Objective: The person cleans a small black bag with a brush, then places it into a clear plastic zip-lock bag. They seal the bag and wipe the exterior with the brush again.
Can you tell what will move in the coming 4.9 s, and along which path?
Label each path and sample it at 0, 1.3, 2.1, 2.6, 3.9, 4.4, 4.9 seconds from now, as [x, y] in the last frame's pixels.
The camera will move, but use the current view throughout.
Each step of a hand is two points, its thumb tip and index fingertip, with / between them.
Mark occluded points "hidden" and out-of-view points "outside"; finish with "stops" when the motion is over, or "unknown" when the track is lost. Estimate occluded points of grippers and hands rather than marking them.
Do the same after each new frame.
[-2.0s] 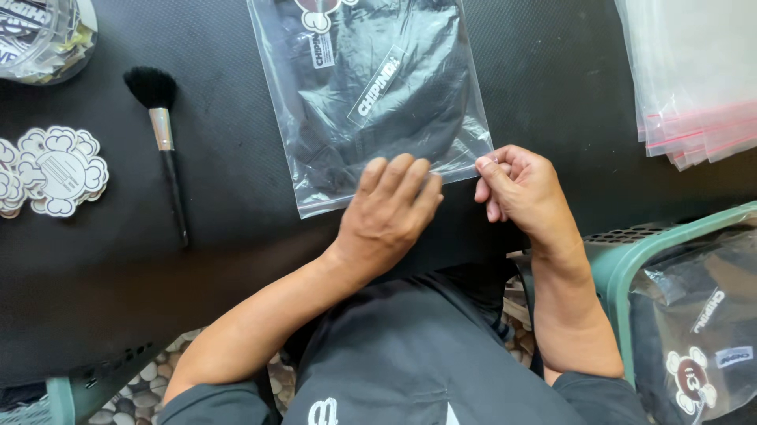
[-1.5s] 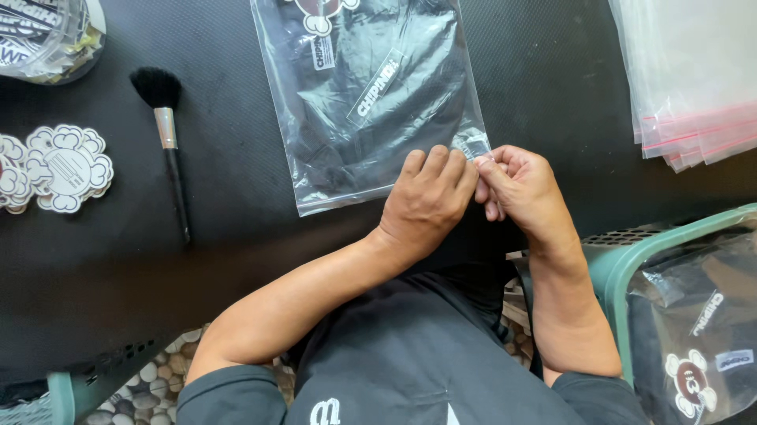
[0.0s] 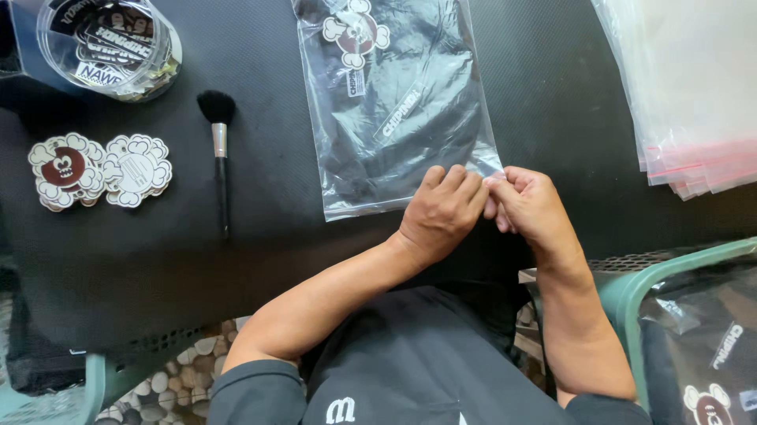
left hand: [485, 187]/[474, 193] [447, 195]/[444, 194] [411, 210]/[413, 180] [430, 215]/[442, 197] [437, 204]/[442, 189] [436, 199]/[439, 191] [434, 200]/[434, 200]
right hand: [485, 179]/[486, 197] [486, 180]/[484, 189] [497, 192]/[487, 178] [496, 199]/[482, 184] [490, 203]/[474, 186] stops

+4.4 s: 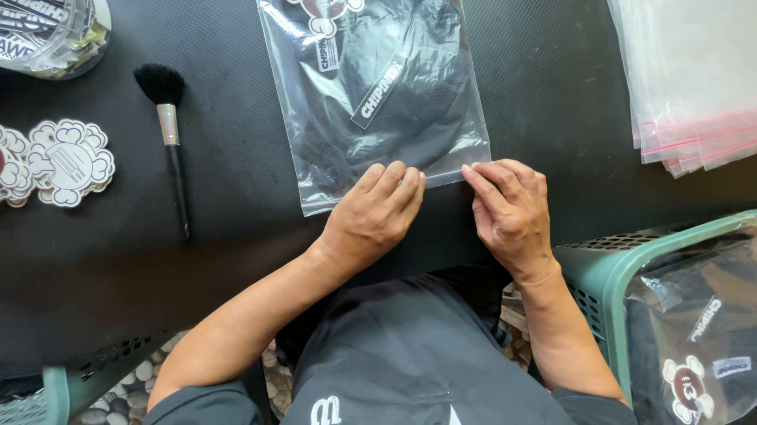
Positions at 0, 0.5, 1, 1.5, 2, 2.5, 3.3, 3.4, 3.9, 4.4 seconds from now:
left hand: [419, 189]/[422, 179] [417, 191]/[417, 189] [416, 190]/[418, 187] [417, 195]/[419, 187] [417, 196]/[419, 188] [415, 196]/[418, 187] [402, 201]/[412, 185] [392, 203]/[402, 185] [378, 207]/[390, 188] [378, 211]/[386, 192]
right hand: [478, 186]/[464, 169] [477, 188]/[459, 170] [477, 189]/[459, 171] [475, 188]/[458, 170] [460, 195]/[447, 174] [446, 203]/[432, 175] [437, 207]/[424, 178] [435, 209]/[420, 179] [427, 208]/[416, 180] [419, 211]/[408, 185]

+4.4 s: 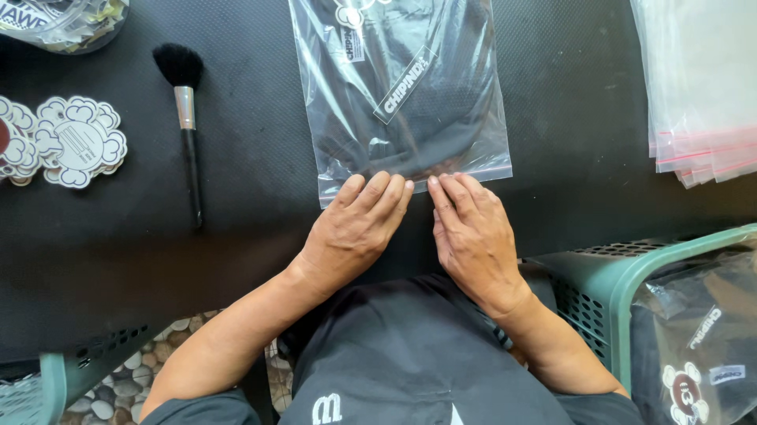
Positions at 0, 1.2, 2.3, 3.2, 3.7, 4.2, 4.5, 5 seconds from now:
clear zip-lock bag containing a black pouch: [399, 68] [397, 70] [395, 71] [386, 76] stops
left hand: [399, 206]/[407, 187] [388, 216]/[387, 191] [323, 187]/[308, 160] [303, 211]/[310, 191] [311, 199]/[314, 197] [314, 198]/[314, 198] stops
right hand: [438, 208]/[428, 181] [424, 212]/[411, 185] [423, 206]/[413, 187] [343, 206]/[342, 197] [341, 206]/[338, 198] [330, 200]/[334, 196] [329, 200]/[334, 196] [348, 194]/[349, 191]

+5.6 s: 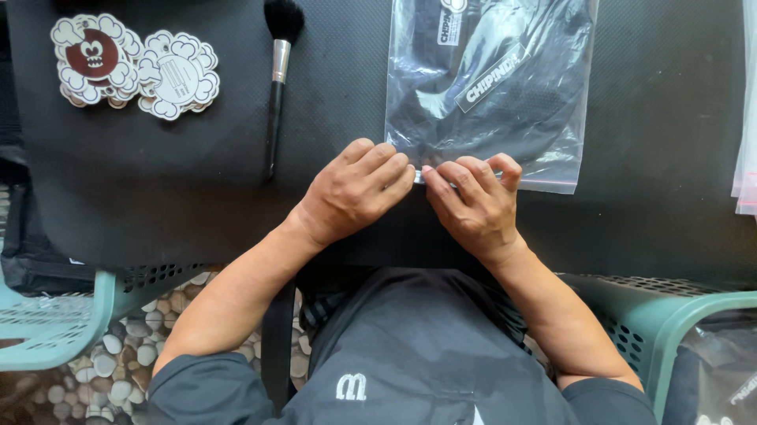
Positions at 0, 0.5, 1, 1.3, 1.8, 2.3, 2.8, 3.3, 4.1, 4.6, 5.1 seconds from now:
left hand: [410, 170]/[411, 172] [407, 171]/[410, 170] [405, 179]/[412, 175] [406, 183]/[410, 179] [404, 185]/[408, 178] [405, 198]/[406, 182] [404, 196]/[405, 179] [404, 197]/[405, 178] [398, 201]/[399, 179] stops
right hand: [427, 171]/[430, 174] [444, 178]/[447, 179] [462, 185]/[459, 180] [466, 186]/[460, 179] [470, 189]/[460, 178] [468, 193]/[460, 178] [454, 197]/[436, 183] [449, 198]/[429, 181] stops

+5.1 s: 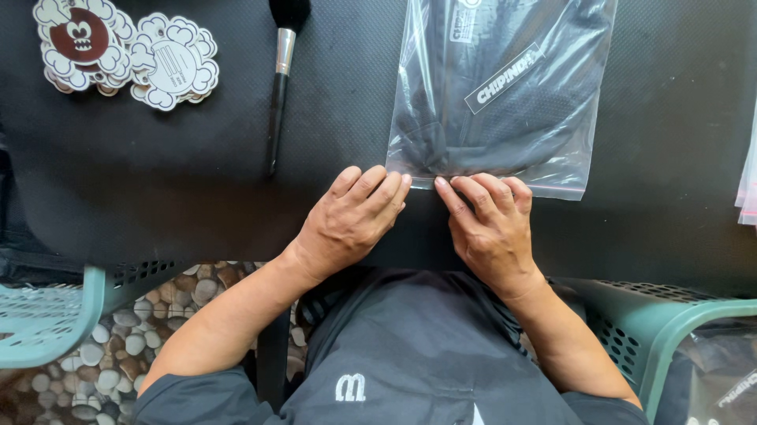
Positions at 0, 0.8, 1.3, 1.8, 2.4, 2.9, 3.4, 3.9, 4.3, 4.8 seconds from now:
clear zip-lock bag containing a black pouch: [503, 59] [504, 60] [505, 59] [507, 57] [505, 58] [506, 58] [509, 57] [514, 48] [512, 36] [507, 37]
left hand: [404, 202]/[407, 183] [411, 206]/[419, 177] [419, 209]/[424, 178] [423, 207]/[431, 178] [422, 210]/[430, 179] [426, 207]/[439, 179] [429, 208]/[445, 180] [429, 211]/[449, 183] [473, 160]/[460, 91] [441, 128]/[410, 55]
right hand: [455, 201]/[437, 182] [456, 201]/[437, 181] [456, 203]/[438, 182] [455, 204]/[437, 180] [486, 204]/[474, 183] [484, 204]/[472, 181] [478, 208]/[465, 182] [480, 211]/[476, 182] [508, 139]/[533, 91] [524, 142]/[558, 90]

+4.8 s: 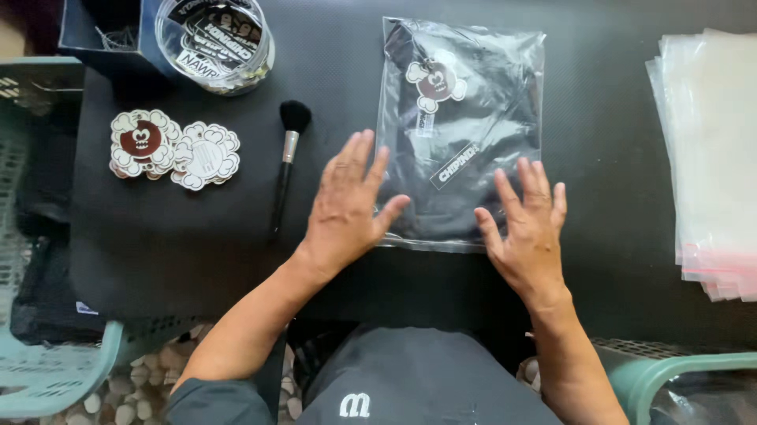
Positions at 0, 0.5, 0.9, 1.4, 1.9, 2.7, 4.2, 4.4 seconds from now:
black makeup brush: [286, 166] [299, 172] [375, 182] [462, 162] [555, 2] [561, 109] [461, 194] [629, 151]
left hand: [407, 202]/[382, 150] [303, 177]/[283, 139] [375, 182]/[366, 168] [390, 213]/[380, 194] [402, 234]/[387, 204] [403, 232]/[393, 201] [401, 239]/[388, 203] [382, 246]/[380, 209]
right hand: [478, 212]/[498, 173] [412, 234]/[410, 202] [360, 244]/[360, 230] [460, 183]/[468, 160] [556, 8]/[560, 14] [632, 61]/[618, 74] [518, 170]/[501, 178] [657, 149]/[658, 152]

